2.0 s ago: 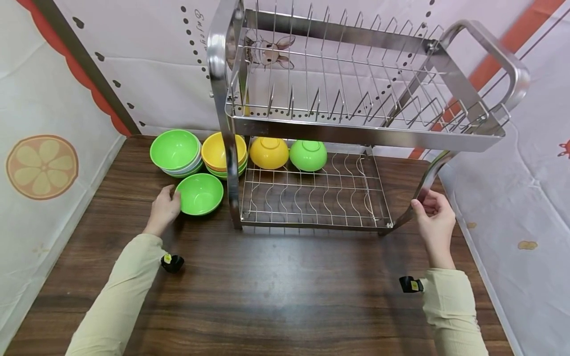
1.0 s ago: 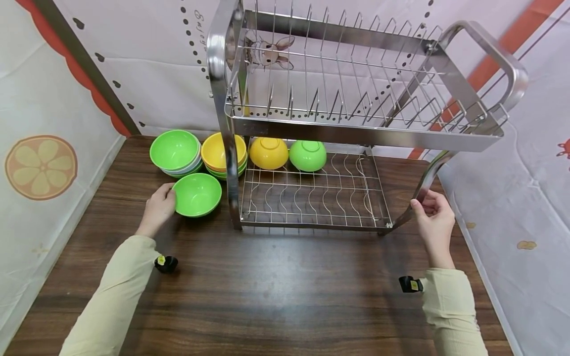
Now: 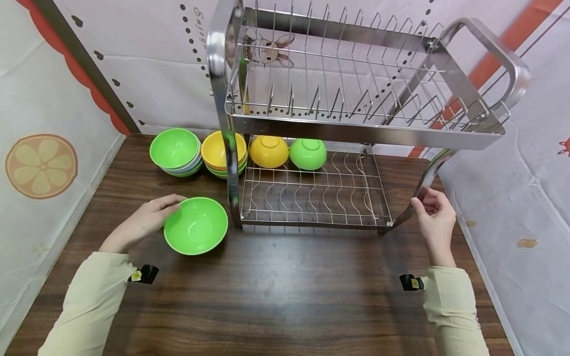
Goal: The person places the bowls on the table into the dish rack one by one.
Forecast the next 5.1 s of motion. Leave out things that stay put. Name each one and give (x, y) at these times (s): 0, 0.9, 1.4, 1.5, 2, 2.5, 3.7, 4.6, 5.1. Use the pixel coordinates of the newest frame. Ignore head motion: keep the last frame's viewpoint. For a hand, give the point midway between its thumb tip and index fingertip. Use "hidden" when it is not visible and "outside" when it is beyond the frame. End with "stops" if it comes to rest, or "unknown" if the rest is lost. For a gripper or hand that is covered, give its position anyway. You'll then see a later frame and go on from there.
green plastic bowl: (196, 225) (242, 251) (264, 248) (267, 247) (282, 243) (285, 243) (300, 223) (342, 178) (356, 165)
left hand: (180, 201) (227, 225) (246, 225) (248, 224) (261, 221) (265, 221) (264, 214) (219, 181) (225, 185)
right hand: (417, 194) (417, 194) (419, 193) (421, 193) (354, 215) (293, 269) (305, 252) (352, 194) (369, 169)

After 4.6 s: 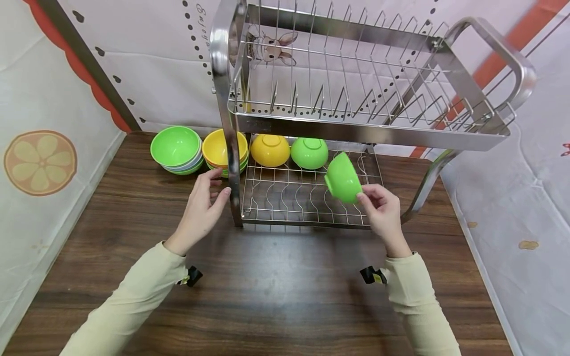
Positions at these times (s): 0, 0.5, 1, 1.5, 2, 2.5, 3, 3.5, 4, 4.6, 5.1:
green plastic bowl: (344, 178) (358, 165) (357, 157) (353, 155) (348, 155) stops
right hand: (354, 194) (371, 169) (373, 153) (369, 152) (364, 154) (362, 156) (360, 157) (357, 157) (357, 155) (366, 149) (396, 167)

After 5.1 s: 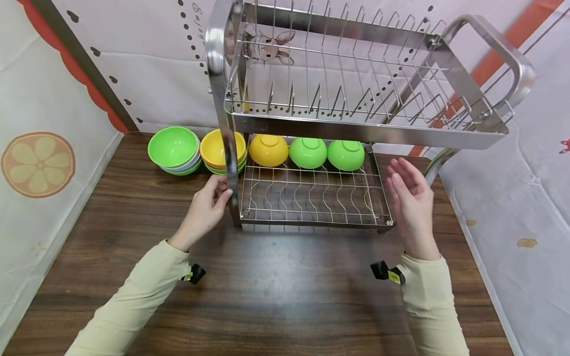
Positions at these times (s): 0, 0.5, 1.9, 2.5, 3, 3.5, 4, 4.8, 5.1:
left hand: (224, 187) (224, 187) (225, 186) (181, 149) (143, 138) (143, 145) (142, 148) (137, 141) (134, 139)
right hand: (395, 166) (433, 190) (419, 193) stops

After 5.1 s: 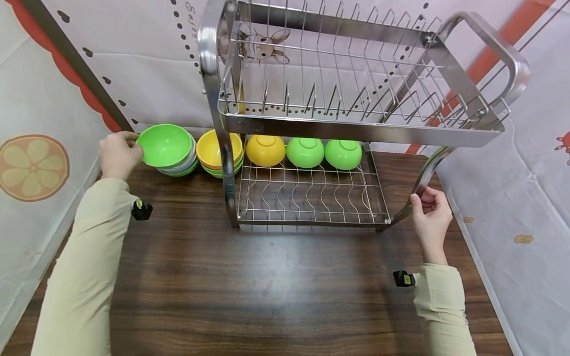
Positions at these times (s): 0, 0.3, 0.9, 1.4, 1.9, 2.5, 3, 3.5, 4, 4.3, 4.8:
green plastic bowl: (164, 145) (161, 152) (165, 173) (175, 201) (198, 234) (234, 249) (251, 251) (266, 247) (271, 244) stops
left hand: (128, 141) (125, 142) (132, 155) (150, 181) (182, 210) (217, 224) (231, 226) (244, 224) (249, 222) stops
right hand: (417, 192) (417, 191) (417, 191) (416, 191) (417, 192) (417, 192) (416, 193) (410, 191) (306, 242) (281, 266) (281, 271)

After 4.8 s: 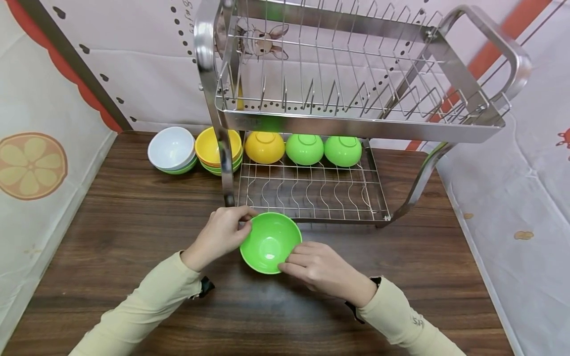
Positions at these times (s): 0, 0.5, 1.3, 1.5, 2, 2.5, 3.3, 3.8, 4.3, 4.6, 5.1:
green plastic bowl: (271, 243) (271, 243) (275, 214) (271, 203) (259, 183) stops
left hand: (250, 219) (253, 219) (218, 182) (222, 185) stops
right hand: (280, 269) (280, 271) (282, 238) (280, 224) (270, 196) (265, 191) (260, 193) (258, 196) (254, 199) (254, 199) (266, 195)

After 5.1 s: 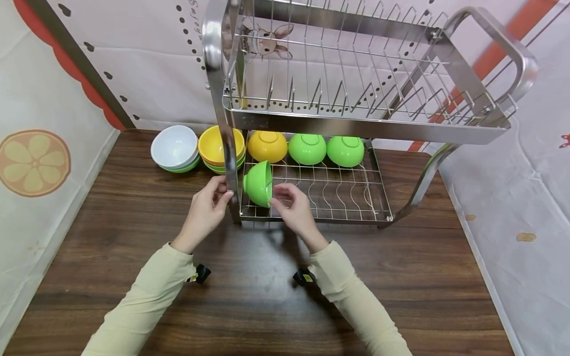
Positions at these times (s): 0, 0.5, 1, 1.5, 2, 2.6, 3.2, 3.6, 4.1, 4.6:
left hand: (226, 187) (226, 187) (225, 187) (225, 188) (226, 188) (226, 189) (193, 160) (166, 140) (149, 146) (147, 150)
right hand: (269, 194) (367, 182) (439, 184) (424, 184) stops

